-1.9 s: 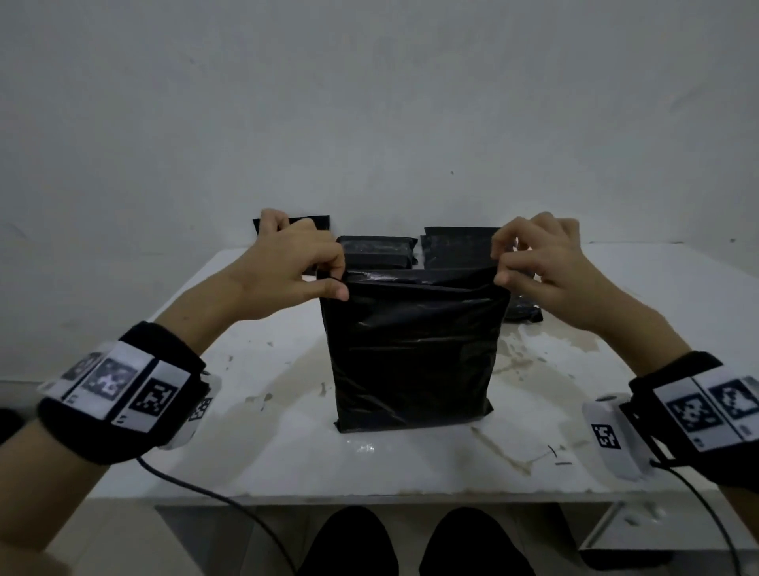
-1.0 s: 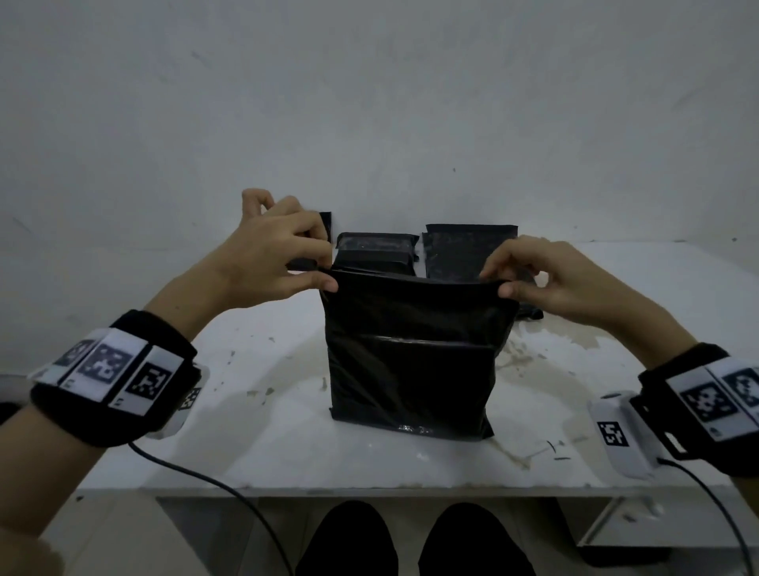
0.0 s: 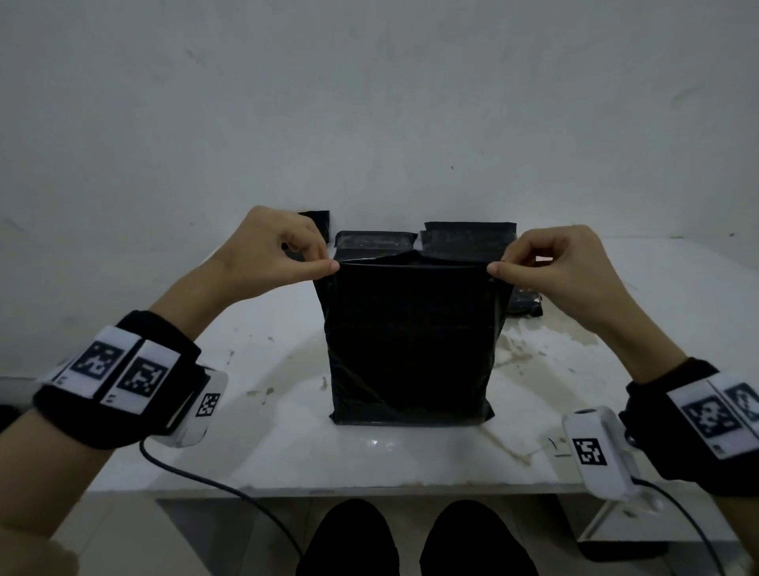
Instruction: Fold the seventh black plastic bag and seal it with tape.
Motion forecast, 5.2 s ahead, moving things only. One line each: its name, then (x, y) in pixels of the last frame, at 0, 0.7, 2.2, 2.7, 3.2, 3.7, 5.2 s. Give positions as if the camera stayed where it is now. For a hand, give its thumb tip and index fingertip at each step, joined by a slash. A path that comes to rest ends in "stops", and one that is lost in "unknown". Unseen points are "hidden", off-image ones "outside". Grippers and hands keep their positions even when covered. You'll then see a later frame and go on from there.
left hand: (342, 262)/(320, 276) (350, 277)/(313, 271) (347, 278)/(327, 272) (351, 268)/(333, 272) (344, 254)/(324, 271) (329, 290)/(329, 270) (334, 274)/(322, 265)
right hand: (487, 266)/(501, 275) (481, 267)/(503, 270) (496, 284)/(517, 280) (488, 285)/(517, 281) (495, 264)/(479, 258) (500, 291)/(508, 280) (501, 299)/(496, 281)

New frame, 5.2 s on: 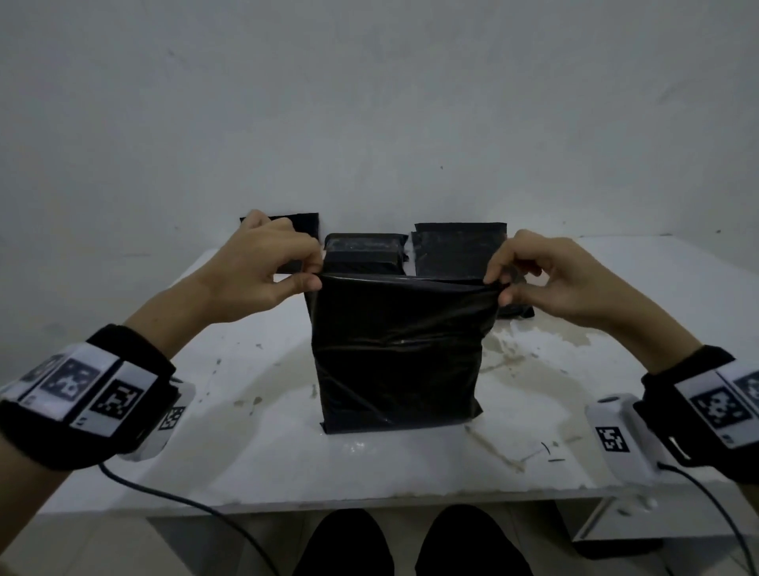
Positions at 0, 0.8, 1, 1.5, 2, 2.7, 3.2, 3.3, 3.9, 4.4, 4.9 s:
black plastic bag: (400, 353) (399, 351) (400, 351) (402, 357) (401, 363) stops
left hand: (321, 280)/(308, 271) (314, 272)/(311, 273) (315, 273)/(303, 285) (327, 287)/(312, 272) (322, 292)/(315, 281) (328, 274)/(315, 291) (334, 289)/(307, 290) (334, 285)/(296, 289) (327, 291)/(342, 292) (333, 284)/(350, 283) (326, 285)/(327, 305)
right hand: (492, 303)/(486, 285) (483, 278)/(487, 291) (480, 281)/(494, 292) (487, 307)/(501, 300) (482, 319)/(484, 310) (473, 297)/(486, 302) (474, 287)/(499, 290) (476, 293)/(505, 281) (472, 301)/(488, 294) (456, 285)/(467, 296) (465, 285)/(467, 295)

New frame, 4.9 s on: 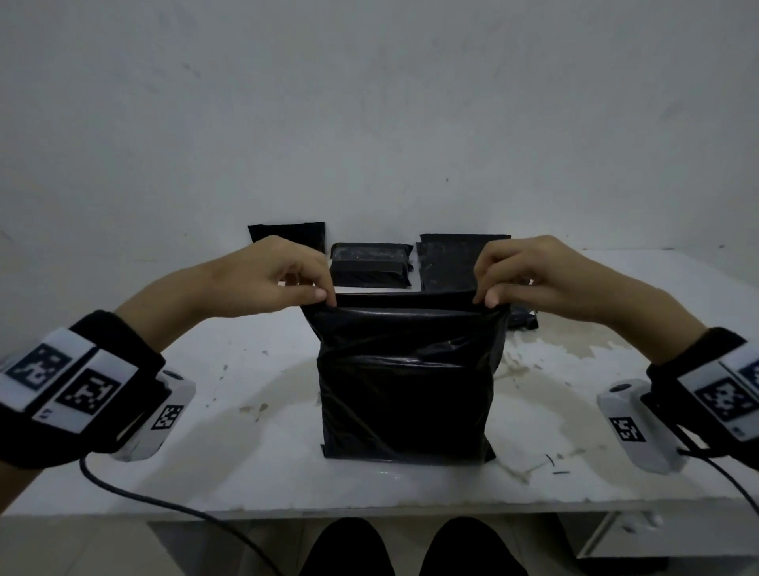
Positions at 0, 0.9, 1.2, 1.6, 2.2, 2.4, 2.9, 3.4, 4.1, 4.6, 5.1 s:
black plastic bag: (407, 376) (401, 368) (399, 378) (397, 377) (399, 372) (400, 373) (399, 372) (399, 371) (398, 373) (400, 363) (399, 361)
left hand: (335, 294)/(336, 313) (335, 294)/(303, 298) (337, 288)/(299, 299) (336, 299)/(304, 296) (323, 304)/(302, 295) (325, 305)/(322, 288) (323, 302)/(317, 295) (341, 295)/(331, 290) (338, 302)/(344, 302) (337, 293)/(345, 274) (332, 286)/(337, 276)
right hand: (471, 296)/(472, 306) (492, 299)/(500, 299) (485, 289)/(495, 310) (469, 312)/(479, 295) (457, 284)/(469, 306) (471, 301)/(471, 293) (452, 268)/(459, 289) (465, 302)/(463, 292) (457, 292)/(452, 297) (464, 277)/(447, 256) (459, 278)/(454, 273)

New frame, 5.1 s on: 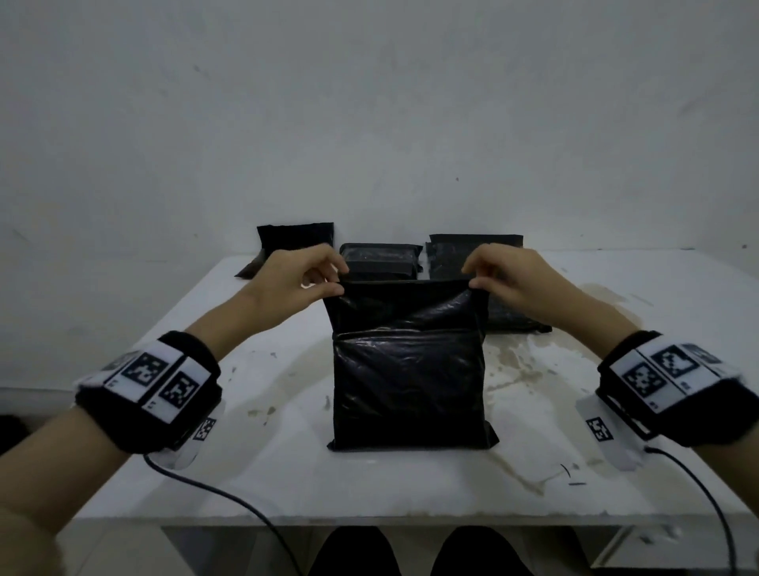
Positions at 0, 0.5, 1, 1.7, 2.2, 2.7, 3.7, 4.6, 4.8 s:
black plastic bag: (409, 366) (411, 364) (414, 366) (407, 359) (409, 384) (417, 426) (413, 441) stops
left hand: (340, 289)/(345, 279) (358, 282)/(358, 283) (358, 283)/(369, 288) (354, 282)/(357, 274) (358, 327)/(359, 328) (357, 407)/(359, 405) (350, 405)/(341, 415) (339, 383)/(332, 418) (333, 376)/(333, 363)
right hand: (470, 281)/(465, 276) (478, 281)/(465, 277) (481, 282)/(443, 283) (462, 280)/(458, 277) (467, 342)/(465, 350) (471, 388)/(467, 397) (481, 420)/(489, 410) (483, 421)/(494, 397) (486, 424)/(496, 396)

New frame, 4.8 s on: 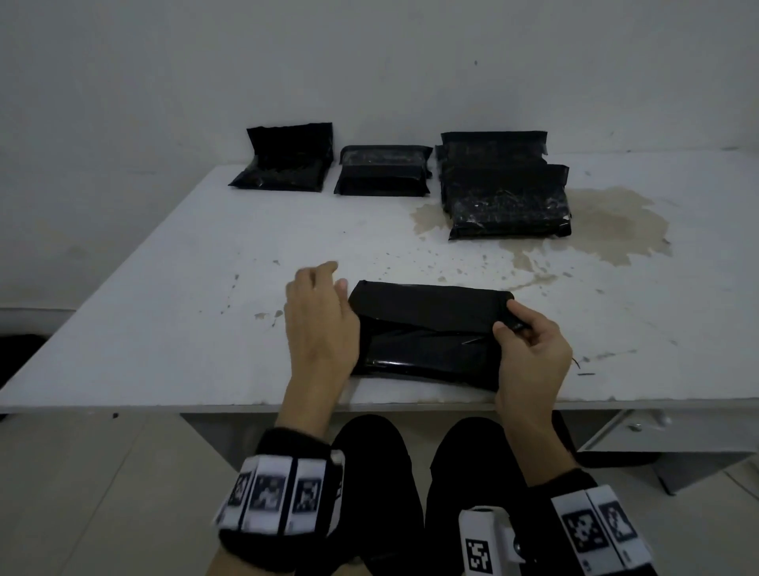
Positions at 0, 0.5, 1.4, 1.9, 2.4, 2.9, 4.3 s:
left hand: (341, 275)/(339, 263) (448, 377)/(439, 334) (450, 379)/(434, 334) (451, 380)/(436, 337) (406, 305)/(407, 263) (403, 319)/(409, 326) (406, 356)/(401, 329)
right hand: (499, 322)/(511, 295) (521, 318)/(519, 314) (534, 322)/(516, 313) (506, 292)/(495, 273) (445, 342)/(438, 328) (445, 335)/(438, 315) (458, 324)/(444, 322)

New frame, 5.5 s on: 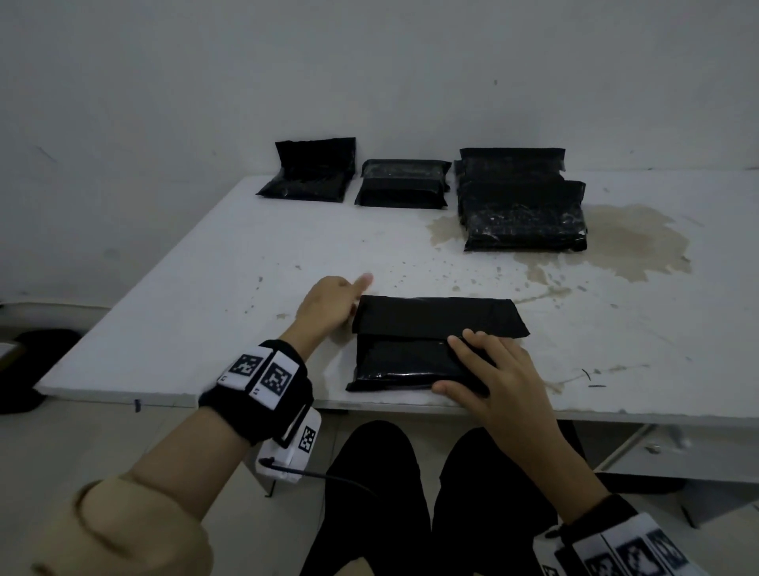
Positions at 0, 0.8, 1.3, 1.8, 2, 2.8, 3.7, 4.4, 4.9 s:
black plastic bag: (435, 342) (444, 341) (536, 334) (630, 313) (623, 313) (635, 306) (633, 307) (504, 307) (475, 303)
strip of clear tape: hidden hidden hidden hidden hidden hidden outside (638, 161) (468, 170)
left hand: (364, 273)/(353, 302) (454, 366)/(449, 346) (549, 366)/(547, 346) (639, 328)/(642, 297) (626, 370)/(644, 329) (638, 333)/(649, 313) (644, 362)/(653, 320) (524, 315)/(519, 285) (457, 270)/(455, 276)
right hand: (439, 372)/(452, 339) (450, 362)/(465, 333) outside/(736, 355) outside outside outside outside (658, 63)/(658, 30) (460, 88)/(452, 71)

